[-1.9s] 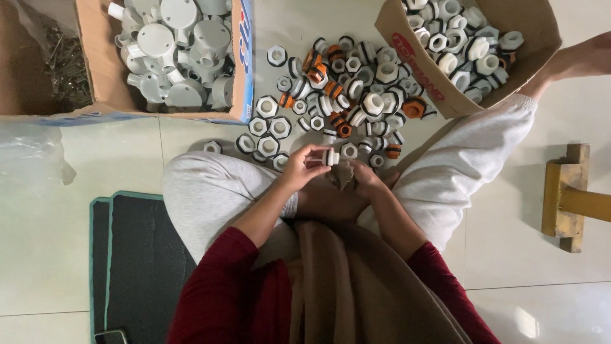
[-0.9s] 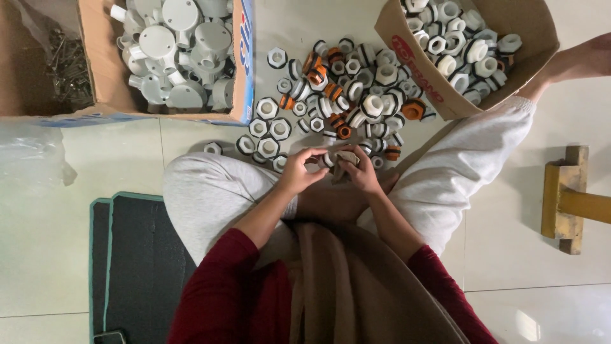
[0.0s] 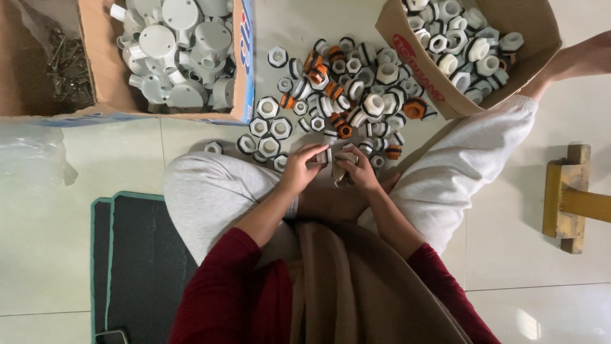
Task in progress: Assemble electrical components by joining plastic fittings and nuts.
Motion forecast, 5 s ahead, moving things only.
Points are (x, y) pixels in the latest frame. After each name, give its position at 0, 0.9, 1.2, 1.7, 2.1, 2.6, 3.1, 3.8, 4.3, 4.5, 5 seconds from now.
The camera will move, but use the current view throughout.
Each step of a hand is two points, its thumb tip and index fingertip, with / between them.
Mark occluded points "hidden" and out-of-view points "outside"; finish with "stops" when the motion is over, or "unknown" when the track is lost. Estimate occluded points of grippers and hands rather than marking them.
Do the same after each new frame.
beige wiping cloth: (341, 170) (344, 169) (346, 165) (344, 164) (344, 168) (347, 167) (346, 159) (458, 130) (417, 128) (396, 139) (364, 155)
white fitting with black gasket: (325, 156) (325, 160) (324, 153) (322, 157) (322, 161) (327, 163) (326, 155) (446, 62) (452, 63) stops
left hand: (326, 162)/(329, 143) (329, 168)/(328, 151) (325, 163)/(324, 144) (325, 165)/(325, 144) (334, 165)/(325, 153) (329, 169)/(330, 152) (334, 159)/(334, 145) (475, 61)/(463, 37) (379, 124)/(388, 112) (336, 147)/(341, 128) (338, 153)/(331, 131)
right hand: (338, 161)/(340, 152) (341, 169)/(343, 155) (338, 157)/(340, 154) (338, 161)/(347, 148) (340, 166)/(346, 153) (338, 164)/(344, 156) (347, 151)/(353, 144) (481, 115)/(464, 123) (432, 127)/(430, 108) (398, 137)/(406, 116) (365, 158)/(370, 138)

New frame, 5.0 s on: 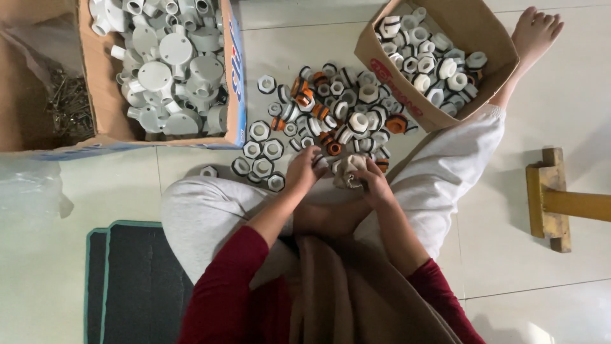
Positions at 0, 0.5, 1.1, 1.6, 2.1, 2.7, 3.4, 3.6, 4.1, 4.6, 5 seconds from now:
beige wiping cloth: (351, 170) (333, 178) (326, 178) (334, 183) (333, 184) (332, 188) (332, 194) (332, 183) stops
small white fitting with black gasket: (321, 163) (314, 172) (310, 177) (319, 178) (316, 180) (319, 179) (317, 172) (313, 171) (316, 176) (321, 176) (314, 175)
left hand: (327, 170)/(319, 150) (315, 179)/(311, 159) (310, 185)/(310, 167) (322, 185)/(323, 166) (323, 182)/(314, 183) (324, 189)/(321, 173) (317, 177)/(315, 172) (312, 169)/(309, 166) (320, 178)/(314, 181) (321, 175)/(320, 176) (314, 175)/(312, 175)
right hand: (352, 173)/(356, 154) (335, 178)/(337, 159) (325, 181)/(327, 164) (329, 177)/(330, 170) (326, 192)/(329, 171) (329, 181)/(332, 176) (314, 191)/(318, 179) (325, 184)/(330, 168) (328, 180)/(326, 169) (329, 180)/(326, 171) (322, 184)/(322, 179)

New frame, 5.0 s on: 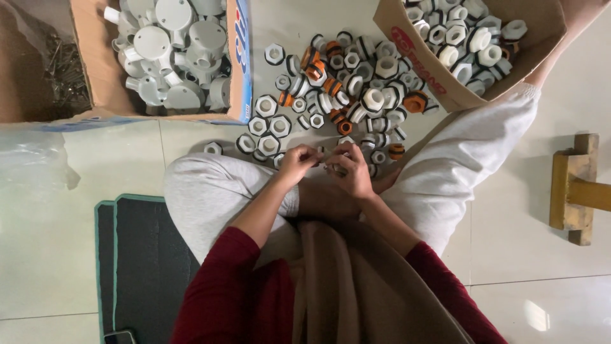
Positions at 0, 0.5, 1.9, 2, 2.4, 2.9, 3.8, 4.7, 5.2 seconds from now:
left hand: (321, 156)/(320, 156) (324, 160)/(320, 160) (328, 166)/(326, 147) (327, 165)/(326, 146) (324, 164)/(324, 146) (322, 161)/(323, 149) (332, 171)/(331, 153) (320, 165)/(327, 148) (327, 163)/(330, 148)
right hand: (329, 166)/(329, 161) (331, 166)/(332, 159) (337, 157)/(339, 143) (337, 157)/(338, 143) (329, 164)/(330, 153) (332, 163)/(333, 155) (336, 168)/(341, 157) (336, 164)/(340, 154) (338, 163)/(341, 151)

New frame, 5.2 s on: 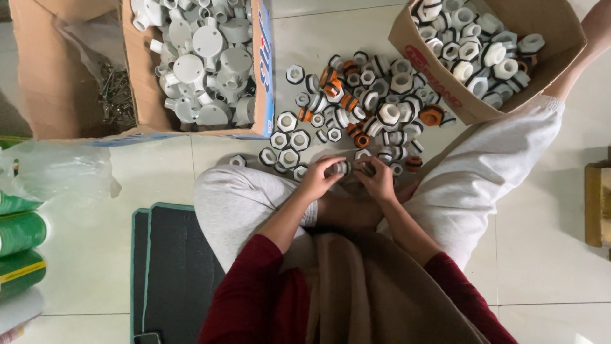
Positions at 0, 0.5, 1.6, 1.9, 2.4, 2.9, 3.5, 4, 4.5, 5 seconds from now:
beige wiping cloth: (360, 171) (358, 170) (359, 167) (348, 175) (361, 165) (450, 127) (430, 138) (389, 165) (365, 177) (352, 173)
small white fitting with black gasket: (339, 168) (341, 168) (338, 164) (339, 162) (341, 164) (452, 76) hidden hidden hidden hidden
white hex fitting with black gasket: hidden hidden hidden hidden hidden hidden hidden (364, 166) (330, 170) (334, 173)
left hand: (343, 172)/(345, 158) (342, 171)/(344, 158) (339, 166)/(341, 153) (339, 167)/(340, 153) (347, 168)/(342, 152) (461, 77)/(445, 69) (404, 128)/(418, 113) (359, 174)/(364, 171) (335, 175)/(329, 173) (335, 176)/(335, 161)
right hand: (354, 172)/(357, 161) (352, 173)/(355, 160) (354, 167)/(359, 156) (351, 167)/(354, 159) (370, 154)/(369, 156) (454, 128)/(450, 121) (448, 136)/(448, 118) (400, 155)/(406, 144) (364, 175)/(367, 165) (355, 170)/(355, 161)

